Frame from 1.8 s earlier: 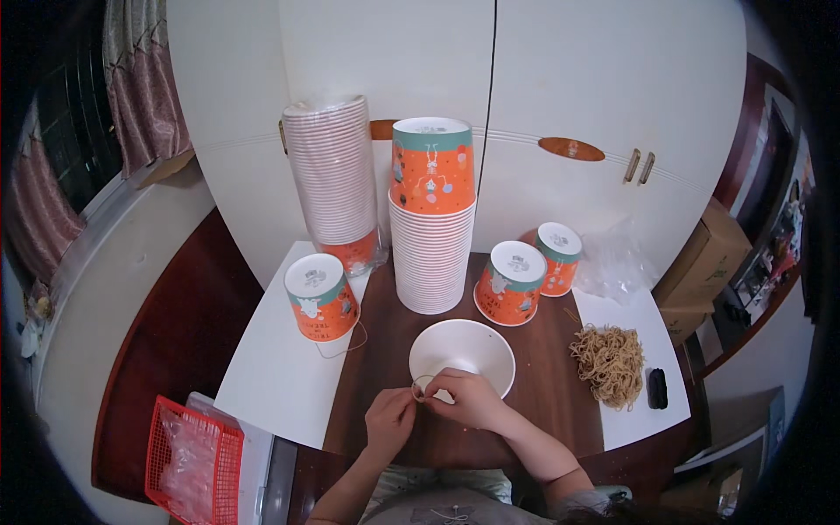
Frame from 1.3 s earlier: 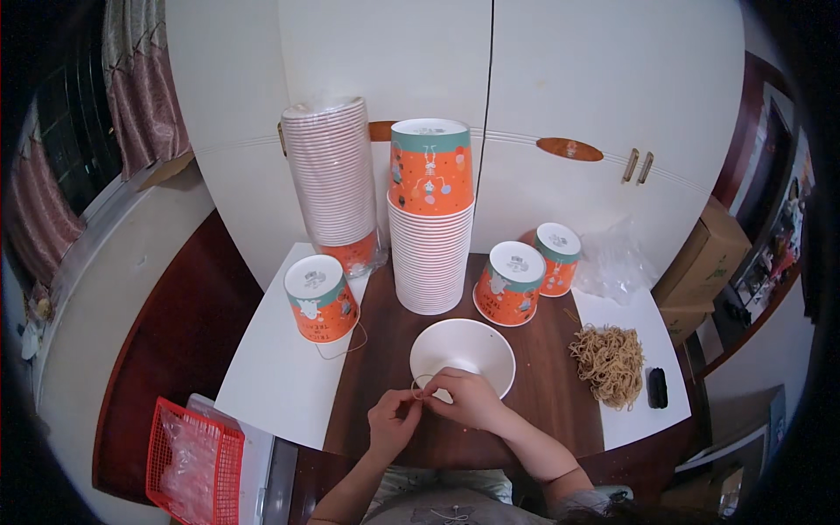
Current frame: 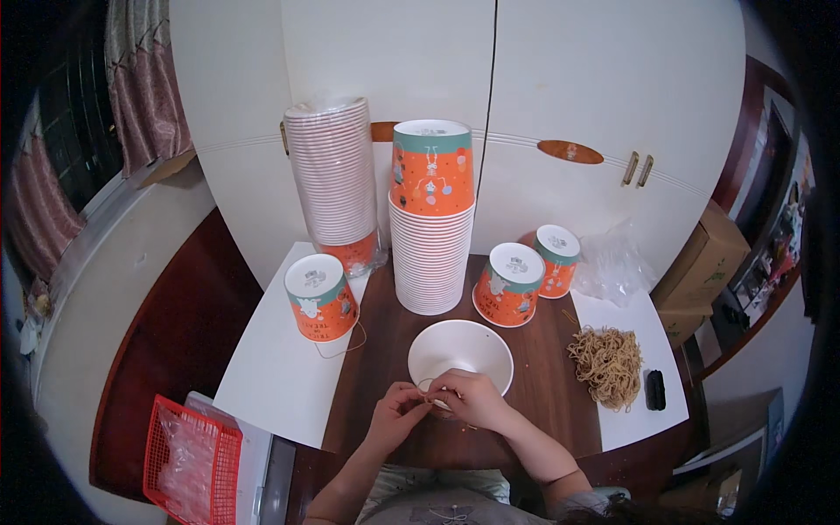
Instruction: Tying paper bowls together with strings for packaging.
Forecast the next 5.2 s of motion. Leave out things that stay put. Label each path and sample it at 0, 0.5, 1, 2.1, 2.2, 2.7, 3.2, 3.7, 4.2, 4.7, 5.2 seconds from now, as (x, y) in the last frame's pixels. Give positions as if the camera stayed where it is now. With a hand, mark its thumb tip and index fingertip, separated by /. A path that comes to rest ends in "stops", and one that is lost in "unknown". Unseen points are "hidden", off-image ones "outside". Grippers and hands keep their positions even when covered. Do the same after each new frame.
orange and teal paper bowl: (459, 362) (459, 364) (454, 364) (451, 368) (452, 368) (448, 367) (443, 372) (450, 375) (482, 394) stops
piece of tan twine: (424, 382) (425, 384) (426, 385) (426, 393) (428, 392) (430, 393) (445, 391) (521, 356) (534, 388) (508, 396) (452, 378)
left hand: (428, 404)/(426, 397) (416, 396)/(415, 390) (421, 400)/(422, 397) (409, 395)/(408, 395) (410, 396)/(409, 395) (419, 403)/(420, 394) (417, 410)/(416, 403) (429, 420)/(428, 410) (489, 449)/(492, 427) (470, 418)/(472, 409) (441, 376)/(444, 369)
right hand: (437, 394)/(434, 389) (436, 393)/(433, 387) (436, 394)/(435, 388) (444, 398)/(437, 393) (450, 395)/(438, 389) (445, 389)/(431, 374) (457, 384)/(451, 372) (570, 346)/(555, 335) (576, 331)/(563, 320) (521, 391)/(515, 376) (461, 384)/(460, 382)

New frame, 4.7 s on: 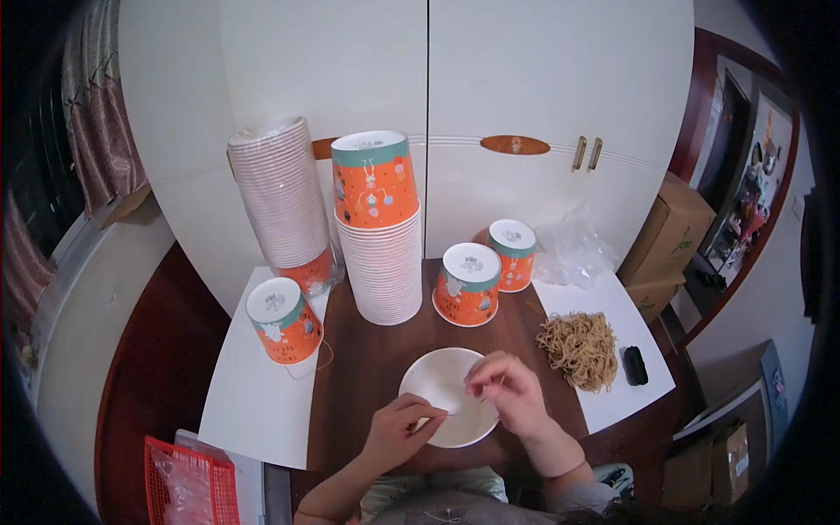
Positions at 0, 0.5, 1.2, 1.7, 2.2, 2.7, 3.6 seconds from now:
orange and teal paper bowl: (448, 396) (451, 397) (450, 398) (451, 397) (453, 397) (458, 388) (409, 392)
piece of tan twine: (472, 396) (418, 385) (414, 371) (415, 369) (416, 366) (418, 369) (393, 423)
left hand: (440, 421)/(441, 412) (406, 384)/(408, 377) (400, 377)/(407, 370) (402, 378)/(408, 369) (406, 374)/(413, 366) (398, 394)/(400, 393) (337, 432)/(338, 433)
right hand: (481, 390)/(473, 376) (427, 389)/(427, 387) (420, 372)/(424, 371) (421, 369)/(429, 370) (420, 372)/(426, 372) (421, 382)/(418, 375) (409, 442)/(398, 414)

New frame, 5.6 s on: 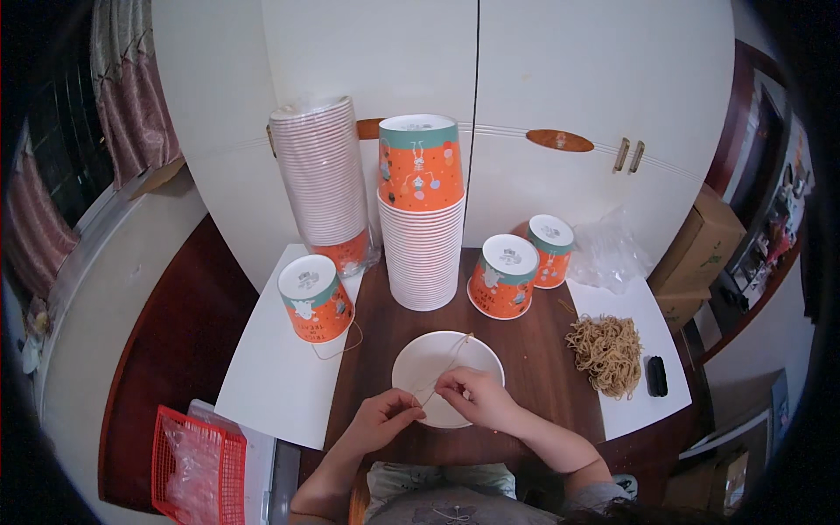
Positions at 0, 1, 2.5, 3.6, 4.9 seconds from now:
piece of tan twine: (442, 373) (454, 373) (445, 374) (448, 375) (462, 371)
left hand: (418, 411)/(419, 407) (414, 415)/(411, 403) (419, 425)/(415, 415) (411, 419)/(403, 417) (409, 410)/(404, 407)
right hand: (441, 395)/(438, 389) (429, 420)/(434, 412) (429, 421)/(436, 407) (430, 428)/(426, 417) (439, 409)/(436, 401)

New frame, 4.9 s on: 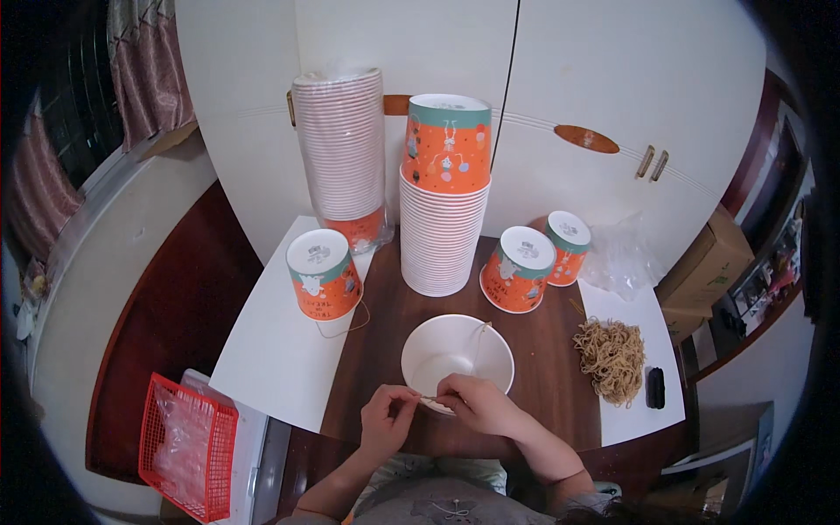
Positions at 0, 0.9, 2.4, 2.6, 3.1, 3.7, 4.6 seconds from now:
left hand: (414, 399)/(409, 396) (422, 406)/(419, 395) (423, 405)/(425, 400) (423, 404)/(424, 398) (422, 406)/(423, 403) (419, 402)/(424, 407) (424, 404)/(431, 407)
right hand: (445, 401)/(443, 393) (445, 398)/(445, 391) (436, 407)/(437, 398) (437, 411)/(435, 401) (438, 414)/(435, 404) (439, 416)/(433, 407) (448, 413)/(441, 402)

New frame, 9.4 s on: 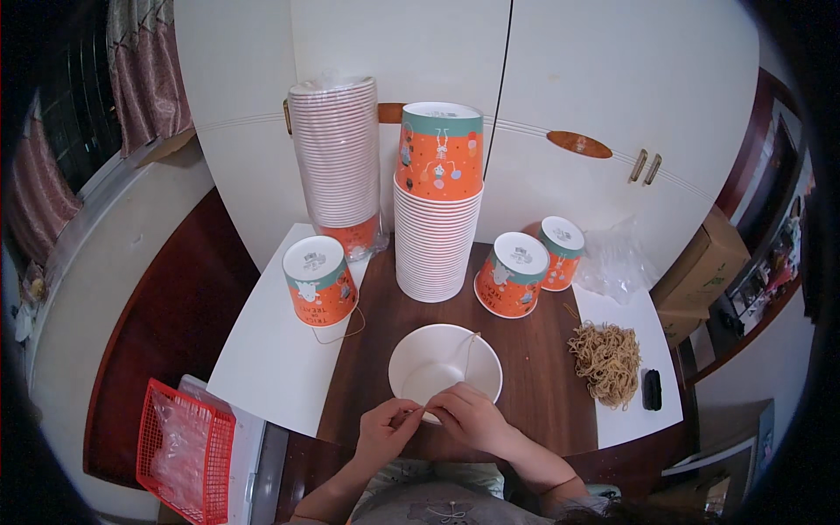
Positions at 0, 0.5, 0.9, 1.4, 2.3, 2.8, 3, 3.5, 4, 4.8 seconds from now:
orange and teal paper bowl: (445, 371) (442, 373) (442, 370) (442, 377) (381, 341) (274, 230) (296, 234) (317, 264) (312, 273) (310, 279)
piece of tan twine: (465, 369) (464, 370) (460, 364) (443, 377) (338, 402) (340, 302) (347, 298) (363, 318) (363, 314) (341, 322)
left hand: (419, 413)/(418, 408) (417, 415)/(416, 409) (418, 412)/(414, 405) (418, 421)/(413, 416) (328, 349)/(321, 355) (261, 279)/(252, 276) (276, 276)/(269, 272) (290, 301)/(287, 297) (296, 315)/(289, 310) (301, 293)/(293, 276)
right hand: (436, 413)/(434, 404) (443, 413)/(438, 405) (429, 407)/(427, 396) (445, 369)/(460, 358) (369, 435)/(352, 426) (321, 346)/(316, 341) (331, 340)/(325, 329) (332, 352)/(325, 324) (332, 346)/(334, 327) (340, 340)/(339, 330)

